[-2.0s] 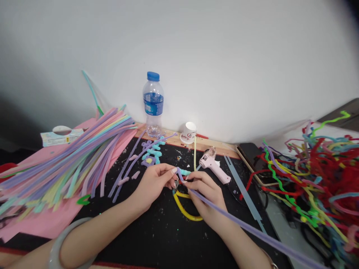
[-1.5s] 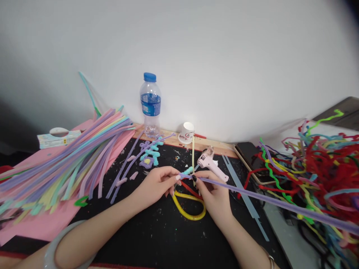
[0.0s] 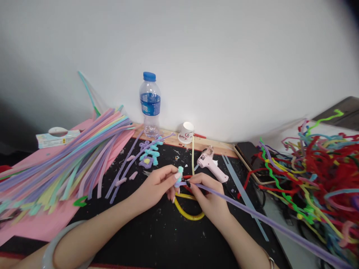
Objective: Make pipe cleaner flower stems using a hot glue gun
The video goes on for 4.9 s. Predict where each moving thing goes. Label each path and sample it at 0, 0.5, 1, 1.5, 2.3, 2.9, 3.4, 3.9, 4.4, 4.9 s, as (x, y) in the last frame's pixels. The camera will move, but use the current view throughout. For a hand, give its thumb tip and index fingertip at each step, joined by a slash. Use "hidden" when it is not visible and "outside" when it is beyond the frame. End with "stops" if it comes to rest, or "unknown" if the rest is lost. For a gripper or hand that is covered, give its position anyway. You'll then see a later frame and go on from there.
long purple pipe cleaner: (244, 208) (248, 208) (250, 207) (251, 210) (255, 200) (253, 207) (256, 199) (241, 206) (219, 214) (219, 214)
small teal pipe cleaner piece: (180, 173) (185, 171) (186, 172) (185, 173) (182, 176) (183, 177) (180, 177) (186, 177) (180, 187) (179, 185)
left hand: (181, 174)/(181, 181) (170, 161)/(169, 173) (175, 166)/(173, 175) (175, 167)/(174, 177) (182, 182)/(182, 182) (184, 186)/(185, 182) (184, 187)/(181, 182) (182, 175)/(184, 174) (184, 187)/(185, 178) (183, 184)/(181, 182)

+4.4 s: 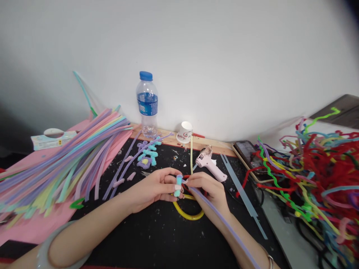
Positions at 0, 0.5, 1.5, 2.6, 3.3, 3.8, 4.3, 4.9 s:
long purple pipe cleaner: (218, 214) (217, 214) (218, 214) (205, 213) (186, 217) (177, 215) stops
small teal pipe cleaner piece: (178, 187) (177, 185) (175, 183) (178, 177) (173, 174) (171, 169) (168, 169) (168, 170)
pale pink hot glue gun: (209, 162) (209, 162) (209, 162) (209, 162) (209, 162) (212, 163) (202, 176) (202, 175)
left hand: (183, 187)/(184, 178) (181, 184)/(180, 182) (182, 179)/(178, 182) (180, 179)/(182, 178) (177, 174)/(179, 173) (172, 169)/(176, 167) (171, 170)/(172, 166) (172, 171)/(172, 167)
right hand: (190, 185)/(184, 188) (191, 186)/(185, 187) (189, 187)/(184, 187) (190, 184)/(184, 182) (210, 169)/(214, 157) (206, 173)/(205, 170) (200, 184)/(198, 184) (200, 184)/(204, 188)

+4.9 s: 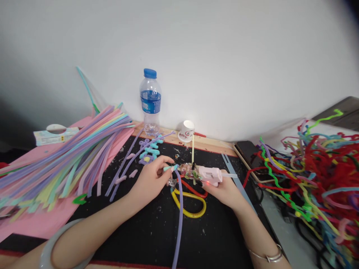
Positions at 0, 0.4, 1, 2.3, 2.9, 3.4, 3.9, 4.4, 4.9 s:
long purple pipe cleaner: (181, 212) (182, 213) (182, 213) (181, 213) (181, 214) (181, 214) (198, 216) (256, 171) (218, 154)
small teal pipe cleaner piece: (171, 168) (171, 169) (171, 170) (171, 170) (172, 171) (174, 171) (178, 178) (179, 186) (181, 188)
pale pink hot glue gun: (204, 174) (204, 174) (205, 172) (204, 173) (211, 160) stops
left hand: (174, 169)/(174, 165) (174, 170)/(174, 165) (174, 170)/(174, 165) (174, 170)/(174, 165) (176, 170)/(176, 165) (177, 171)/(177, 167) (182, 177)/(179, 181) (182, 185)/(184, 189) (186, 190)/(186, 192)
right hand: (202, 183)/(206, 187) (202, 182)/(207, 187) (204, 180)/(205, 184) (203, 182)/(210, 188) (209, 169)/(209, 167) (207, 169)/(207, 158) (189, 191)/(196, 194) (196, 182)/(196, 190) (195, 180)/(196, 189)

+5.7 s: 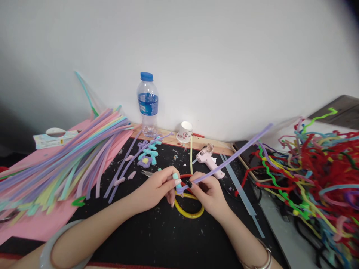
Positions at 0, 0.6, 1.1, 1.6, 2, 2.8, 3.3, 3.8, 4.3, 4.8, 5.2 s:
long purple pipe cleaner: (227, 161) (217, 163) (242, 202) (231, 207) (216, 202) (215, 208) (211, 201) (209, 198) (205, 196) (200, 199) (196, 203)
small teal pipe cleaner piece: (177, 180) (177, 182) (181, 182) (179, 184) (177, 177) (179, 168) (181, 166) (183, 159) (182, 161) (184, 166) (186, 170)
pale pink hot glue gun: (208, 159) (208, 159) (208, 159) (208, 159) (208, 159) (208, 159) (208, 159) (208, 159) (208, 158) (217, 154) (223, 154)
left hand: (181, 180)/(178, 185) (184, 182)/(179, 187) (177, 168)/(178, 180) (185, 182)/(184, 187) (183, 176)/(178, 183) (183, 170)/(180, 173) (184, 167)/(182, 170) (185, 161)/(185, 163) (184, 162)/(186, 160) (185, 167)/(190, 163) (185, 169)/(186, 170)
right hand: (189, 183)/(189, 189) (188, 185)/(190, 189) (195, 179)/(191, 182) (192, 181)/(188, 182) (192, 181)/(188, 178) (198, 181)/(192, 181) (198, 181)/(192, 181) (198, 178)/(193, 174) (210, 166)/(213, 158) (213, 163)/(211, 163) (216, 162)/(213, 157)

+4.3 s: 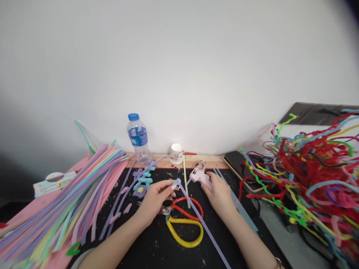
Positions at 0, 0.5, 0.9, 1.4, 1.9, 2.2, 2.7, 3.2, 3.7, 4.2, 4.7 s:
long purple pipe cleaner: (200, 218) (195, 223) (192, 227) (179, 226) (180, 227) (180, 228) (180, 229) (179, 229) (179, 228) (176, 225) (194, 222)
small teal pipe cleaner piece: (174, 185) (176, 189) (179, 193) (175, 188) (174, 187) (175, 187) (175, 188) (176, 188) (177, 190) (175, 186) (175, 186)
pale pink hot glue gun: (201, 176) (207, 170) (211, 170) (203, 185) (201, 187) (201, 186) (202, 186) (202, 186) (206, 176) stops
left hand: (176, 185)/(178, 183) (177, 190)/(183, 184) (178, 192)/(179, 193) (175, 188)/(173, 184) stops
right hand: (204, 184)/(205, 174) (204, 180)/(204, 180) (206, 179)/(205, 173) (203, 192)/(197, 185) (202, 195)/(195, 186) (202, 194)/(196, 187) (202, 194)/(198, 189) (203, 193)/(199, 189) (207, 183)/(204, 176) (184, 204)/(183, 194) (189, 199)/(181, 195)

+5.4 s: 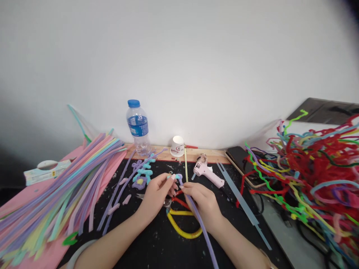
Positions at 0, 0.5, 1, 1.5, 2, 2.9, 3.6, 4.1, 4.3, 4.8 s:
long purple pipe cleaner: (199, 217) (215, 215) (225, 177) (206, 162) (184, 159) (215, 168) (225, 176) (224, 176) (223, 178) (226, 179)
small teal pipe cleaner piece: (177, 177) (175, 182) (179, 190) (182, 196) (184, 200) (181, 188) (183, 185) stops
left hand: (176, 176)/(177, 184) (178, 181)/(177, 190) (182, 191)/(181, 200) (185, 197)/(183, 204) (187, 201)/(187, 209) (183, 186)/(185, 193) (186, 197)/(184, 183) (186, 195)/(184, 185) (186, 194)/(184, 184) (186, 194)/(186, 188)
right hand: (188, 195)/(181, 192) (191, 189)/(185, 189) (190, 188)/(188, 191) (190, 187)/(191, 192) (189, 191)/(190, 194) (189, 187)/(193, 190) (190, 186)/(195, 192) stops

